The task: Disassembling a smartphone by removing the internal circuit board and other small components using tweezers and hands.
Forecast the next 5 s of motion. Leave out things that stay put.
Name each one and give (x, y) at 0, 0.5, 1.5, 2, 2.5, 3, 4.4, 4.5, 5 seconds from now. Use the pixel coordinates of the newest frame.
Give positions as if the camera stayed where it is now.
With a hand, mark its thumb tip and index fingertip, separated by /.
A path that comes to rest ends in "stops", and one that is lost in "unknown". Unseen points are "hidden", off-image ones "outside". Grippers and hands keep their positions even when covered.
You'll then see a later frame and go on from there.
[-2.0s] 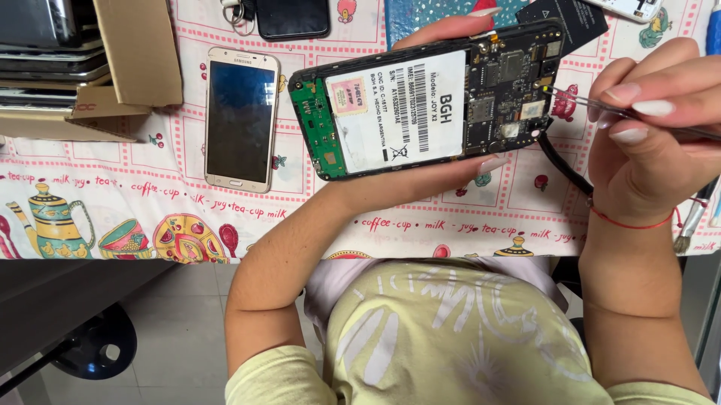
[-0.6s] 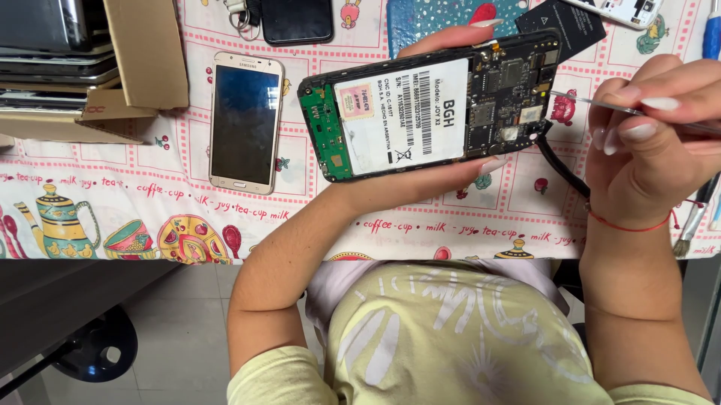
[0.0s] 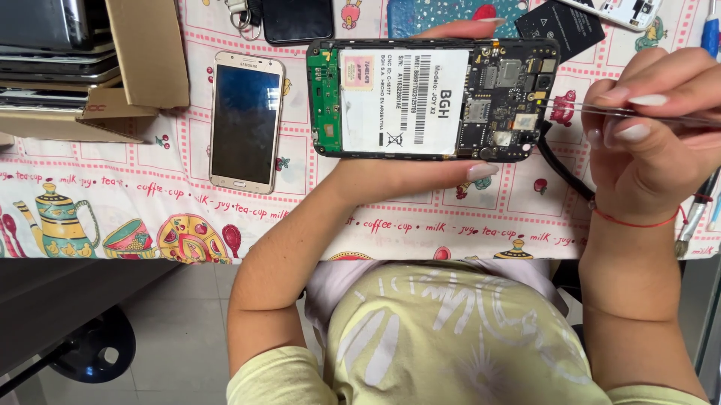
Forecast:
curved metal tweezers: (642, 115) (645, 115) (656, 101) (646, 104) (641, 120) (640, 131) (643, 144) (642, 146) (644, 150)
left hand: (491, 160)/(488, 31) (487, 166)/(492, 38) (479, 163)/(485, 83) (492, 155)/(493, 35) (482, 162)/(489, 85) (481, 156)/(486, 88) (479, 165)/(483, 96) (486, 161)/(490, 81) (483, 173)/(480, 138)
right hand: (621, 122)/(647, 113) (645, 122)/(655, 104) (671, 112)/(635, 89) (605, 105)/(612, 93) (579, 107)/(592, 111) (577, 104)/(582, 119) (581, 116)/(584, 124) (585, 117)/(587, 125) (585, 116)/(592, 127)

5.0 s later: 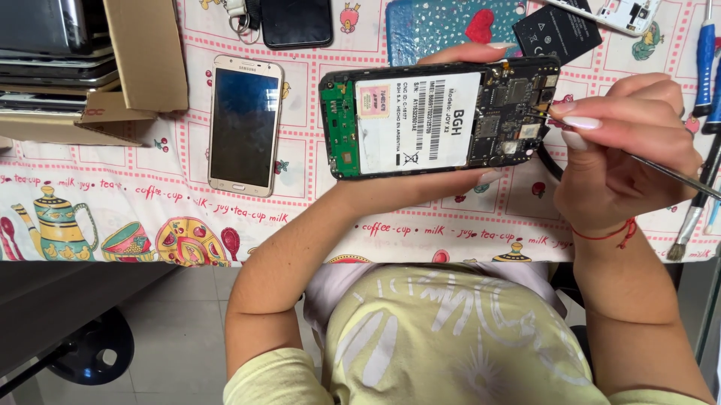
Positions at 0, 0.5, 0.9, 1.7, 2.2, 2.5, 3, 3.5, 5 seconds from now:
opened BGH smartphone: (437, 118) (442, 122) (441, 120) (439, 108) (439, 117) (433, 108) (425, 106) (430, 111) (432, 199)
curved metal tweezers: (640, 159) (640, 162) (639, 161) (638, 159) (639, 148) (654, 143) (656, 144) (643, 143) (648, 130)
left hand: (481, 178)/(478, 143) (489, 181)/(481, 155) (493, 168)/(490, 87) (485, 180)/(501, 60) (497, 165)/(490, 80) (484, 168)/(483, 111) (491, 150)/(483, 68) (489, 144)/(481, 47) (468, 264)/(416, 152)
right hand: (582, 124)/(589, 135) (584, 127)/(598, 137) (583, 130)/(597, 141) (586, 128)/(592, 147) (582, 125)/(597, 131) (613, 131)/(625, 127) (612, 136)/(627, 124) (592, 133)/(612, 121) (643, 190)/(647, 182)

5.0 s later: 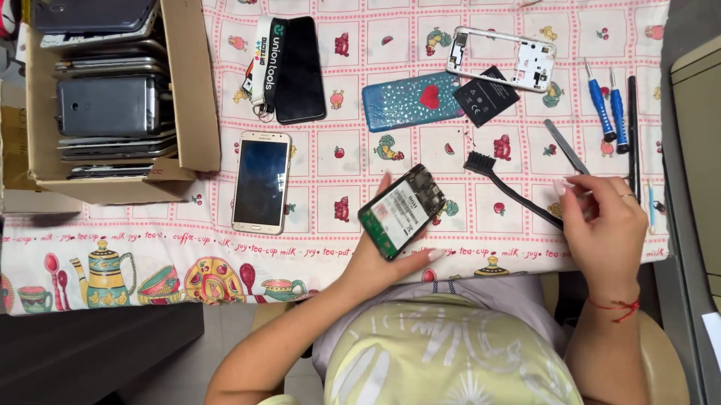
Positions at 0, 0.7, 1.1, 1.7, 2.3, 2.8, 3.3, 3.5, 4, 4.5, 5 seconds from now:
opened BGH smartphone: (402, 210) (423, 213) (423, 213) (426, 191) (423, 196) stops
white plastic phone midframe: (501, 58) (501, 58) (501, 58) (501, 58) (498, 54) (514, 58) (405, 189) (391, 202) (377, 207) (373, 221) (368, 232)
left hand: (434, 254)/(385, 175) (424, 278)/(437, 279) (427, 281)/(435, 261) (441, 244)/(420, 198) (436, 248)/(419, 207) (431, 250)/(416, 210) (385, 223)/(398, 210) (368, 211)/(397, 207) (371, 215)/(392, 210) (386, 232)/(397, 217) (385, 239)/(393, 224)
right hand: (569, 191)/(570, 184) (528, 199)/(530, 203) (511, 203)/(514, 206) (516, 186)/(519, 190) (530, 88)/(535, 78) (567, 53)/(585, 52) (457, 162)/(461, 154) (443, 176)/(441, 168) (413, 224)/(410, 195) (408, 226)/(407, 210) (410, 226)/(411, 217)

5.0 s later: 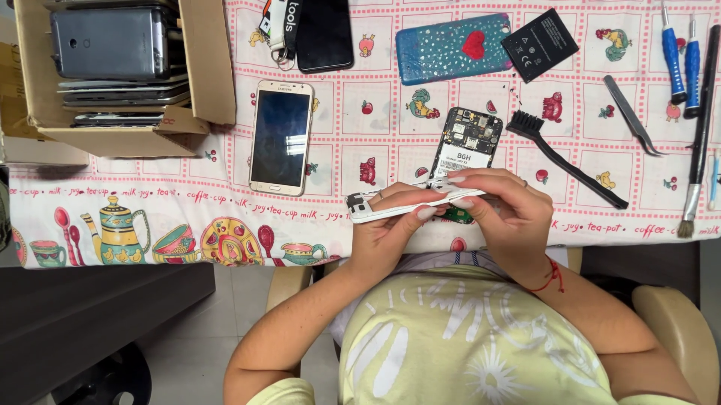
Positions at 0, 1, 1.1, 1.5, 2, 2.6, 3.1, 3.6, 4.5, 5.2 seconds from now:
white plastic phone midframe: (416, 199) (416, 196) (415, 196) (416, 189) (419, 189) (417, 184) (416, 182) (416, 181) (478, 154) (463, 160)
left hand: (430, 208)/(440, 191) (436, 211)/(445, 190) (436, 212)/(446, 190) (433, 208)/(443, 187) (437, 213)/(447, 194) (434, 204)/(445, 184) (435, 202)/(445, 183) (435, 204)/(446, 185) (433, 201)/(427, 160) (437, 223)/(430, 174)
right hand: (458, 195)/(458, 184) (455, 197)/(455, 181) (455, 196)/(457, 180) (465, 186)/(460, 177) (457, 190)/(463, 180) (470, 184)/(464, 177) (476, 179)/(465, 178) (489, 170)/(477, 161) (533, 118)/(526, 107) (485, 126)/(484, 103)

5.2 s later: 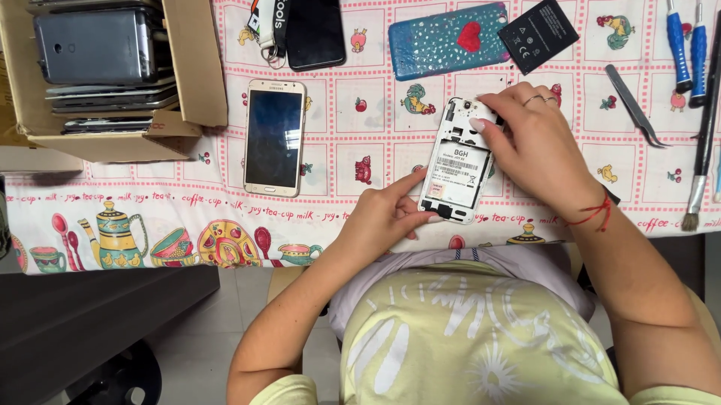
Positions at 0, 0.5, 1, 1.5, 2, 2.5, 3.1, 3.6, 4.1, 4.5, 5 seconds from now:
opened BGH smartphone: (458, 162) (458, 162) (457, 163) (455, 161) (445, 187) (443, 188) (446, 193) (454, 202) (459, 182) (459, 173) (460, 173)
white plastic phone midframe: (458, 160) (456, 162) (458, 162) (457, 162) (446, 187) (445, 189) (447, 192) (455, 201) (459, 181) (459, 173) (460, 172)
black cleaning brush: (561, 171) (561, 171) (563, 159) (555, 151) (551, 142) stops
left hand: (434, 223)/(426, 173) (431, 215)/(426, 175) (442, 220)/(440, 180) (440, 218)/(434, 176) (449, 230)/(435, 167) (441, 228)/(423, 146) (444, 231)/(427, 151) (441, 263)/(445, 172) (448, 235)/(443, 161) (462, 239)/(454, 176) (460, 234)/(450, 173)
right hand: (481, 123)/(480, 99) (476, 128)/(474, 104) (459, 144)/(458, 110) (456, 141)/(453, 109) (443, 166)/(431, 136) (478, 157)/(452, 144) (488, 174)/(456, 149) (466, 246)/(464, 188) (475, 218)/(479, 173) (487, 243)/(482, 228) (481, 246)/(481, 228)

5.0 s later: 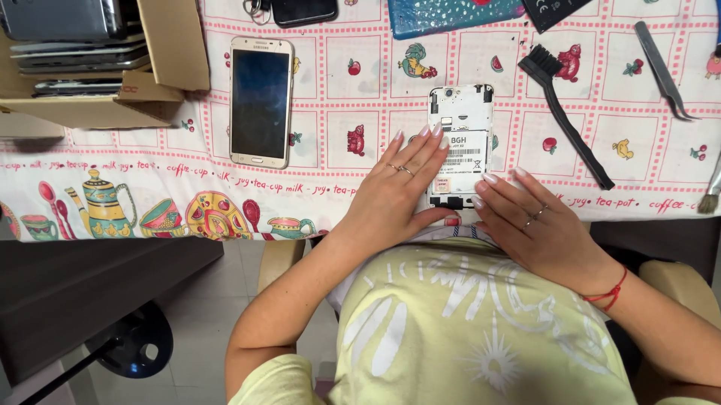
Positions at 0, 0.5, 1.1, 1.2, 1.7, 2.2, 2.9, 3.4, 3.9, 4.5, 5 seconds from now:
opened BGH smartphone: (460, 147) (460, 147) (460, 147) (460, 147) (459, 152) (460, 149) (489, 165) (452, 144) (446, 146) (465, 155) (461, 158)
white plastic phone midframe: (460, 146) (460, 146) (460, 146) (460, 146) (459, 151) (460, 147) (489, 170) (455, 154) (449, 156) (464, 166) (463, 170)
left hand: (455, 215)/(447, 149) (452, 218)/(449, 152) (449, 213)/(456, 116) (447, 215)/(456, 115) (447, 214)/(453, 116) (454, 218)/(444, 115) (439, 164)/(462, 149) (436, 168)/(455, 157) (425, 176)/(452, 158) (427, 168)/(447, 156) (451, 179)/(460, 164)
right hand: (477, 228)/(477, 210) (480, 235)/(479, 220) (472, 213)/(487, 108) (470, 213)/(485, 106) (469, 197)/(485, 92) (473, 108)/(488, 88) (499, 164)/(489, 151) (461, 187)/(464, 171) (466, 193)/(464, 182) (488, 182)/(481, 169) (509, 176)/(493, 161)

